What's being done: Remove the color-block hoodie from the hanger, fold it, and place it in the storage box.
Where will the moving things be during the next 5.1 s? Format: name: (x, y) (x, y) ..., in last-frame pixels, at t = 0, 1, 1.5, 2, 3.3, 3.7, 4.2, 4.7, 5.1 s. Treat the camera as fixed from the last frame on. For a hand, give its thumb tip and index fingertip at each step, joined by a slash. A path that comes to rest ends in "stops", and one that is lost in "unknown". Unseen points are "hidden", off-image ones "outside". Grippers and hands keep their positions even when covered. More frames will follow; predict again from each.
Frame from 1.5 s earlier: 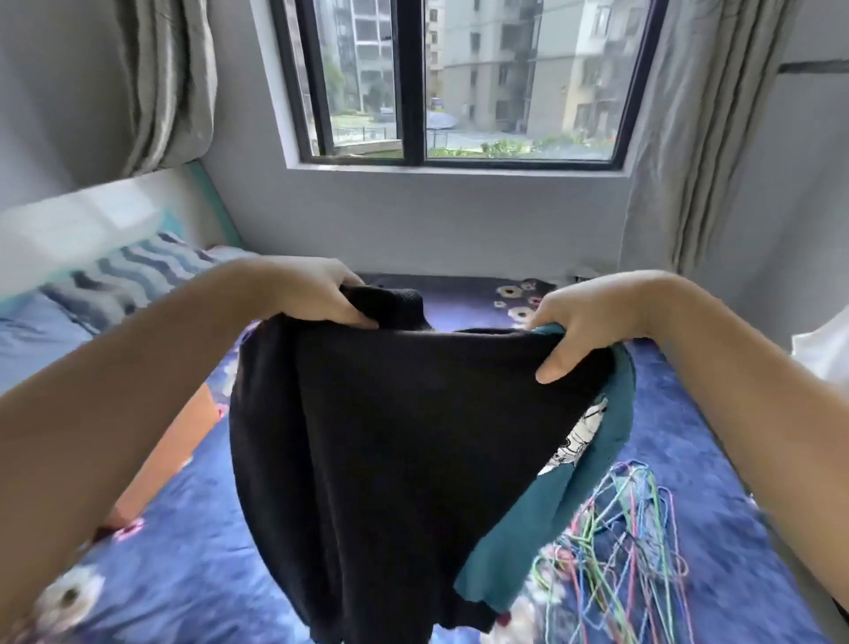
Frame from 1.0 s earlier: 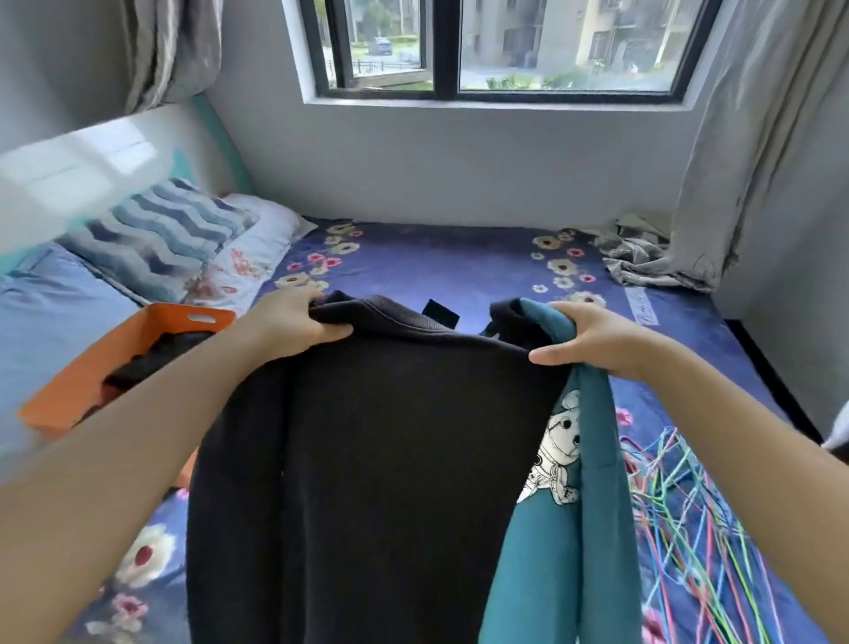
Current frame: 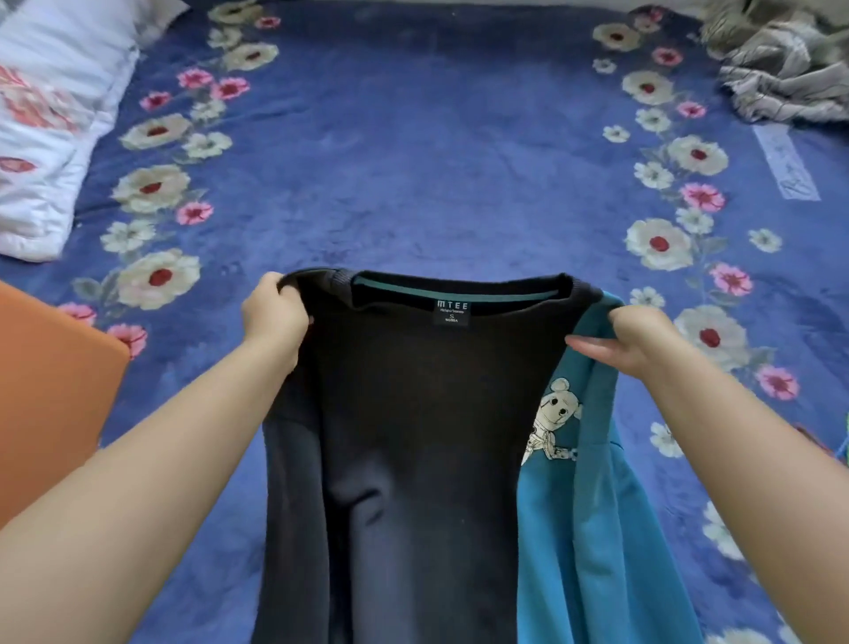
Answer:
black and teal color-block sweatshirt: (444, 491) (440, 400) (448, 420) (452, 439) (446, 458) (446, 451) (444, 435) (481, 461) (442, 428)
left hand: (282, 284)/(297, 284) (380, 349)/(365, 314) (403, 562)/(378, 505) outside/(300, 592) outside outside (431, 587)/(438, 535) (456, 462)/(459, 465) (331, 357)/(344, 371)
right hand: (611, 324)/(603, 312) (508, 360)/(515, 337) (514, 584)/(527, 526) outside/(588, 620) outside outside (662, 587)/(670, 571) (823, 318)/(762, 295) (473, 414)/(464, 426)

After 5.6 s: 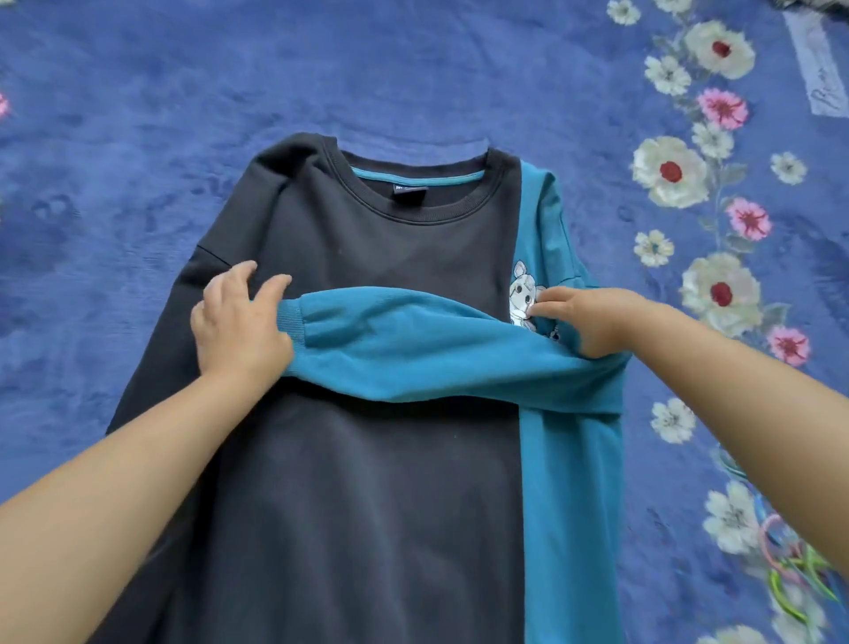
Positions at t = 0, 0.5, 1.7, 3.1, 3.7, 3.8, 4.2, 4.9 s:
black and teal color-block sweatshirt: (398, 425) (400, 406) (405, 374) (409, 401) (420, 379) (419, 384) (426, 377) (418, 388)
left hand: (267, 329)/(276, 277) (215, 312)/(235, 304) (253, 261)/(269, 270) (271, 276)/(263, 268) (413, 279)/(392, 253) (414, 280)/(394, 253) (413, 277)/(392, 247) (428, 272)/(401, 230)
right hand: (579, 332)/(523, 311) (643, 251)/(652, 253) (665, 216)/(668, 233) (575, 396)/(522, 352) (590, 234)/(610, 238) (606, 238)/(626, 237) (617, 202)/(632, 212) (549, 292)/(561, 254)

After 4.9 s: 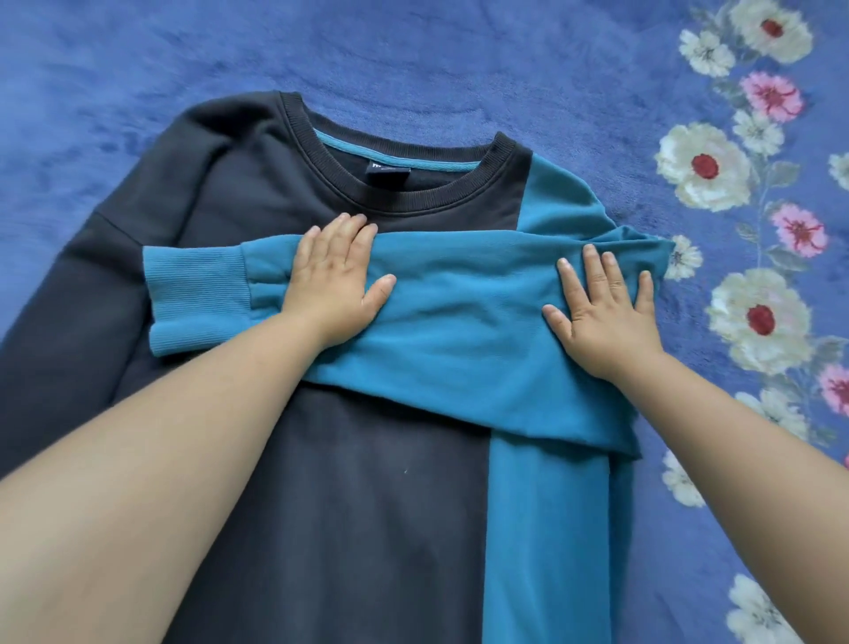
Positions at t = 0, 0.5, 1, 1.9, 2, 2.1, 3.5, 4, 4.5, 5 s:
black and teal color-block sweatshirt: (371, 412) (325, 486) (288, 544) (283, 575) (320, 533) (332, 511) (339, 407) (323, 405) (234, 390) (216, 387)
left hand: (394, 268)/(367, 215) (113, 473)/(81, 393) outside (175, 400)/(247, 394) (222, 436)/(236, 441) (179, 424)/(184, 432) (229, 300)/(219, 277) (106, 330)/(108, 297) (73, 423)/(102, 415) (59, 420)/(72, 406)
right hand: (545, 303)/(564, 257) (312, 492)/(330, 421) outside/(234, 555) (551, 585)/(527, 571) (606, 557)/(578, 532) (589, 529)/(587, 501) (536, 328)/(550, 304) (455, 365)/(453, 357) (24, 120)/(74, 64) (40, 128)/(48, 88)

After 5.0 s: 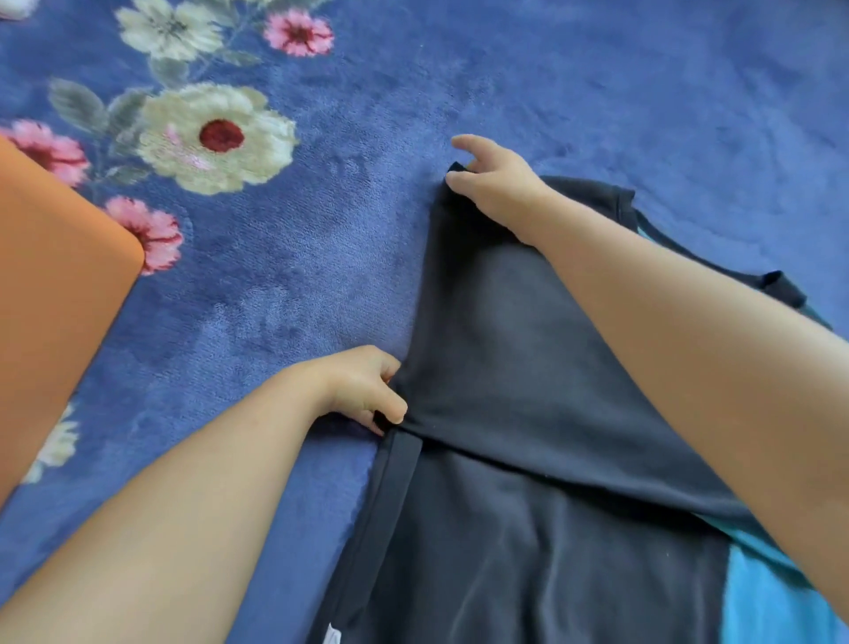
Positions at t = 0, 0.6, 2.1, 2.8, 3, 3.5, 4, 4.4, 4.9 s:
black and teal color-block sweatshirt: (570, 445) (610, 509) (590, 488) (602, 551) (613, 576) (616, 608) outside outside outside
left hand: (397, 422)/(406, 412) (394, 412)/(382, 417) (583, 456)/(566, 376) outside/(464, 616) outside outside outside outside outside
right hand: (450, 173)/(449, 134) (645, 444)/(639, 406) (750, 414)/(755, 436) outside outside outside outside outside outside

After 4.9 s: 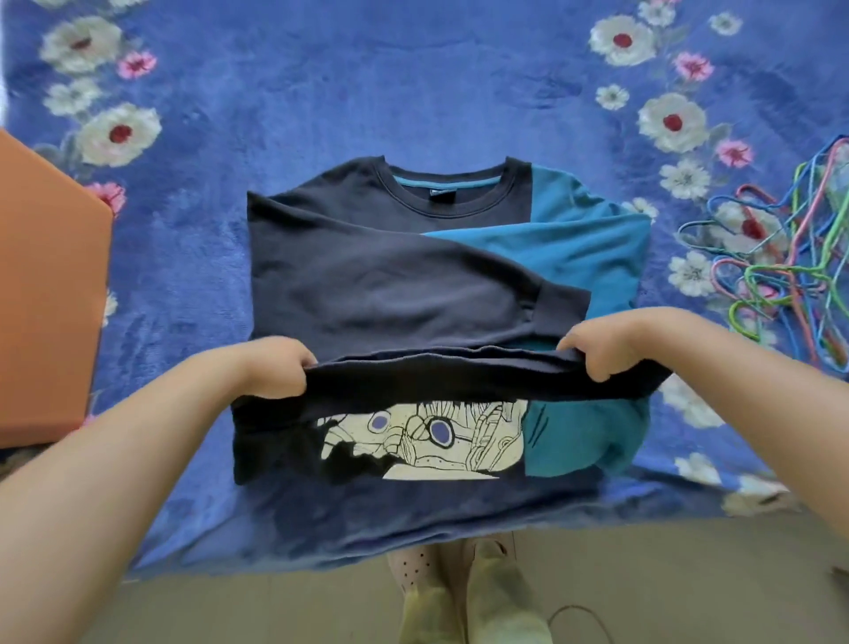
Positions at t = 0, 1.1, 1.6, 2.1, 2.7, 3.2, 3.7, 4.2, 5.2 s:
black and teal color-block sweatshirt: (444, 319) (434, 251) (435, 273) (434, 269) (436, 266) (447, 266) (447, 270) (438, 269) (436, 286)
left hand: (286, 379)/(309, 390) (278, 154)/(275, 129) (310, 180)/(308, 153) (364, 182)/(340, 158) (459, 307)/(414, 282) (422, 297)/(405, 279) (242, 324)/(250, 337) (227, 343)/(237, 347) (422, 286)/(427, 270)
right hand: (598, 367)/(572, 380) (574, 143)/(562, 153) (559, 166)/(564, 170) (554, 184)/(573, 154) (655, 337)/(624, 323) (640, 344)/(646, 311) (457, 337)/(452, 321) (431, 338)/(433, 304) (603, 326)/(637, 319)

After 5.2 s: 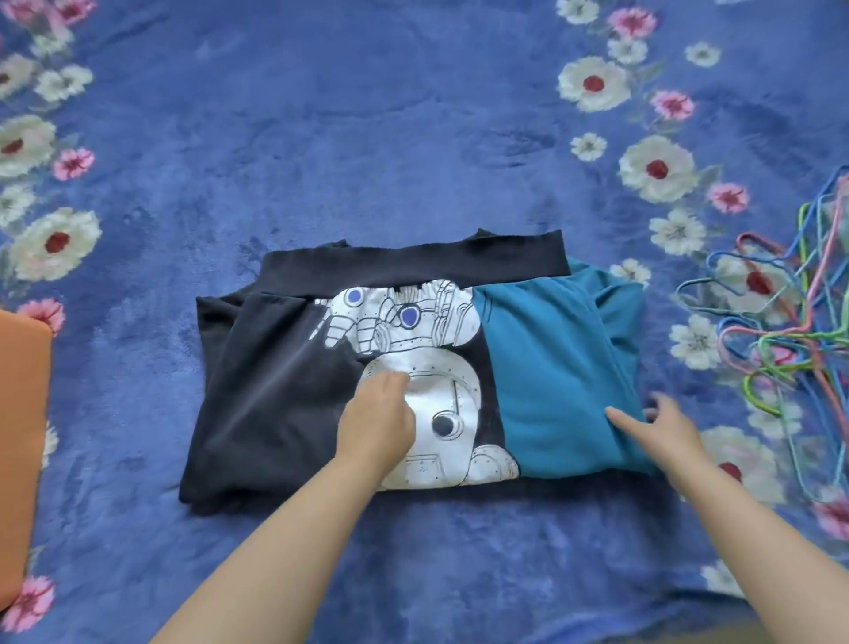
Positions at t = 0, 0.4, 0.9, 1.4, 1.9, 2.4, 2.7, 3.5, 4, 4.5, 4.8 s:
black and teal color-block sweatshirt: (418, 372) (439, 357) (485, 353) (377, 358) (295, 368) (300, 367) (276, 371) (320, 347) (295, 341) (299, 335) (317, 338)
left hand: (397, 397)/(402, 371) (525, 288)/(543, 276) (546, 271)/(560, 267) (365, 269)/(382, 263) (214, 286)/(228, 267) (189, 343)/(192, 337) (180, 379)/(234, 366) (223, 393)/(235, 390) (214, 344)/(212, 330) (187, 306)/(198, 313) (211, 302)/(213, 320)
right hand: (605, 414)/(643, 398) (603, 417)/(602, 416) (635, 421)/(609, 412) (420, 481)/(418, 464) (209, 463)/(226, 468) (206, 463)/(217, 448) (381, 421)/(328, 388) (405, 327)/(389, 336) (384, 310)/(395, 267) (353, 252)/(366, 268) (363, 252)/(380, 266)

